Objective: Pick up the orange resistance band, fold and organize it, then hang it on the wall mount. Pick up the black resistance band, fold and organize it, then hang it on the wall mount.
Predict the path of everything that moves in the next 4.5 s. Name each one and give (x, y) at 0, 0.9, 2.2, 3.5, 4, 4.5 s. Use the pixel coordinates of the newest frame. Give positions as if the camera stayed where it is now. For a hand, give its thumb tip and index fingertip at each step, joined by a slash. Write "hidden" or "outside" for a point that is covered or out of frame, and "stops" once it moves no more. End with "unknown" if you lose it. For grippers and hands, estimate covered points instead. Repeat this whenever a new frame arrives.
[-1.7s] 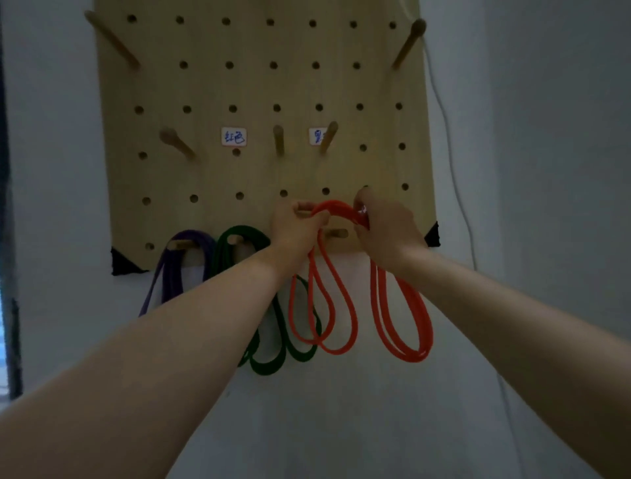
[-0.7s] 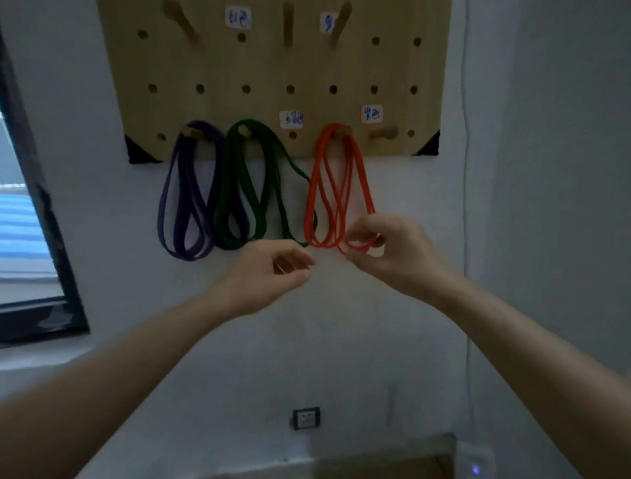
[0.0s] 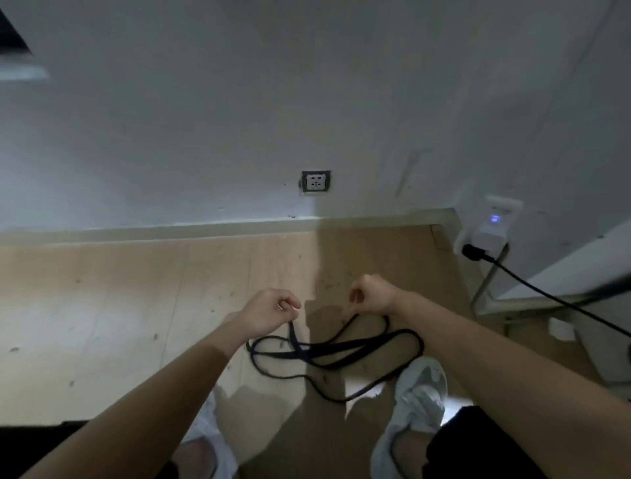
black resistance band: (333, 351) (323, 364) (285, 191) (297, 261) (284, 217) (328, 194)
left hand: (294, 315)/(298, 312) (292, 359)/(287, 355) outside (285, 172)/(285, 174) (241, 67)/(252, 80) (205, 113)/(200, 139)
right hand: (354, 309)/(354, 304) (356, 363)/(353, 360) (262, 58)/(275, 45) (292, 189)/(295, 152) (276, 186)/(276, 179) (314, 154)/(300, 152)

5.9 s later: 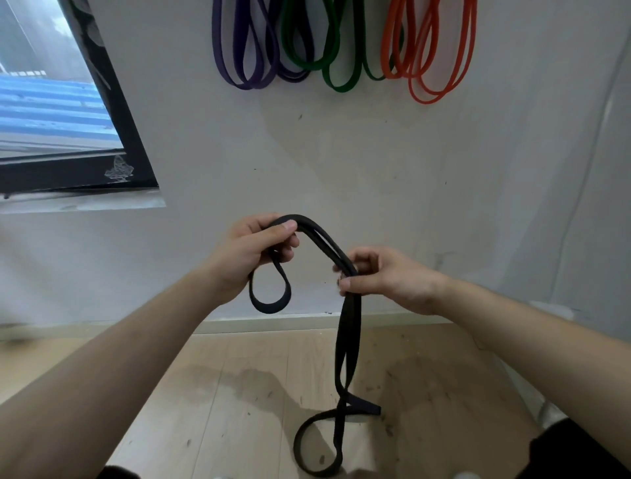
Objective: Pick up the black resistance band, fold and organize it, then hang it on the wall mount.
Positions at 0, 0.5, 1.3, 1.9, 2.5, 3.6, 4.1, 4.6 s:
black resistance band: (351, 301) (360, 311) (348, 242) (339, 251) (340, 253) (358, 247) (339, 242) (341, 235)
left hand: (292, 228)/(301, 236) (347, 258)/(337, 278) (271, 213)/(264, 229) (265, 208)/(263, 223) (322, 302)/(321, 283) (352, 264)/(356, 260) (311, 233)/(319, 235) (322, 266)/(322, 261)
right hand: (342, 288)/(337, 275) (335, 271)/(341, 247) (365, 255)/(369, 248) (364, 259)/(354, 264) (355, 242)/(354, 242) (358, 264)/(355, 236) (345, 302)/(345, 293) (358, 253)/(354, 232)

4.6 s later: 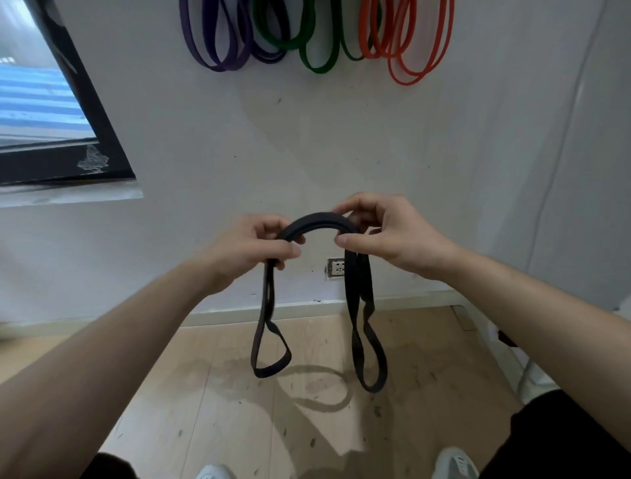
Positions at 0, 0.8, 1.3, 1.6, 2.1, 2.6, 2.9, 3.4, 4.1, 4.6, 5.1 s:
black resistance band: (320, 220) (316, 234) (310, 227) (309, 246) (308, 219) (308, 211) (299, 207) (298, 217) (295, 250) (294, 225) (275, 203)
left hand: (301, 253)/(303, 247) (293, 196)/(288, 211) (286, 255)/(275, 249) (334, 258)/(321, 261) (311, 209)/(302, 224) (302, 210)/(296, 227) (294, 206)/(293, 221) (290, 215)/(290, 228) (316, 273)/(318, 244) (306, 230)/(303, 219) (262, 191)/(255, 186)
right hand: (338, 239)/(334, 217) (337, 298)/(344, 289) (355, 259)/(348, 247) (326, 266)/(316, 234) (346, 286)/(338, 281) (320, 272)/(319, 240) (314, 253)/(322, 206) (327, 220)/(302, 239) (324, 251)/(317, 252) (322, 285)/(317, 268) (324, 281)/(333, 271)

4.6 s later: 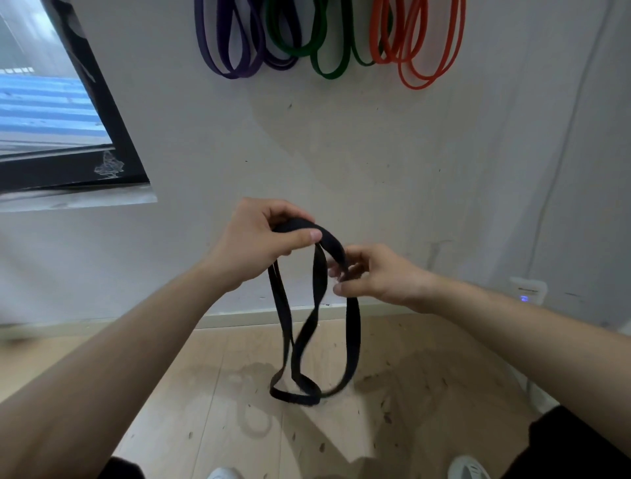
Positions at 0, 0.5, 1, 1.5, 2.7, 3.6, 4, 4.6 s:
black resistance band: (306, 229) (286, 207) (268, 219) (266, 222) (286, 235) (337, 209) (370, 159) (399, 214)
left hand: (318, 234)/(315, 223) (274, 195)/(267, 190) (252, 208)/(243, 203) (249, 209)/(245, 209) (272, 226)/(272, 217) (328, 283)/(327, 278) (332, 229)/(332, 224) (376, 205)/(379, 195)
right hand: (333, 288)/(328, 272) (334, 285)/(344, 274) (343, 278)/(347, 276) (372, 261)/(374, 262) (389, 299)/(377, 287) (365, 180)/(359, 180) (415, 191)/(416, 184) (388, 240)/(378, 235)

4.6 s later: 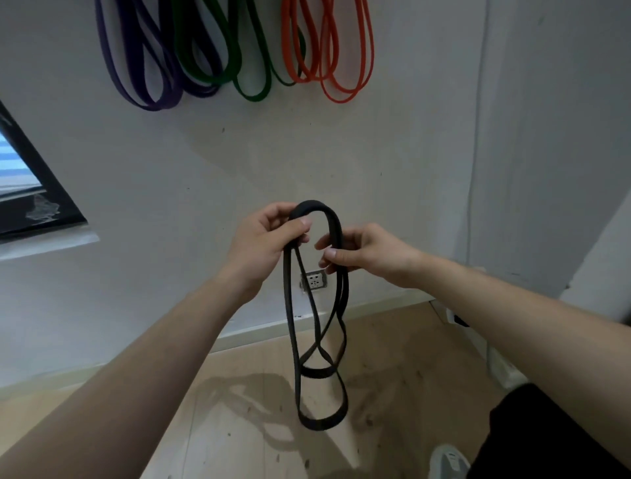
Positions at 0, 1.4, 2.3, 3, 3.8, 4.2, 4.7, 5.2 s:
black resistance band: (333, 227) (268, 257) (282, 285) (295, 279) (297, 290) (289, 287) (275, 255) (311, 204)
left hand: (307, 222)/(309, 213) (232, 182)/(229, 160) (159, 255)/(162, 235) (216, 355)/(224, 339) (297, 302)/(296, 296) (294, 296)/(292, 294) (256, 255)/(264, 251) (298, 223)/(298, 214)
right hand: (327, 254)/(319, 249) (243, 293)/(238, 287) (296, 311)/(290, 308) (301, 294)/(296, 293) (315, 309)/(316, 291) (311, 306)/(316, 293) (282, 283)/(282, 279) (336, 208)/(328, 204)

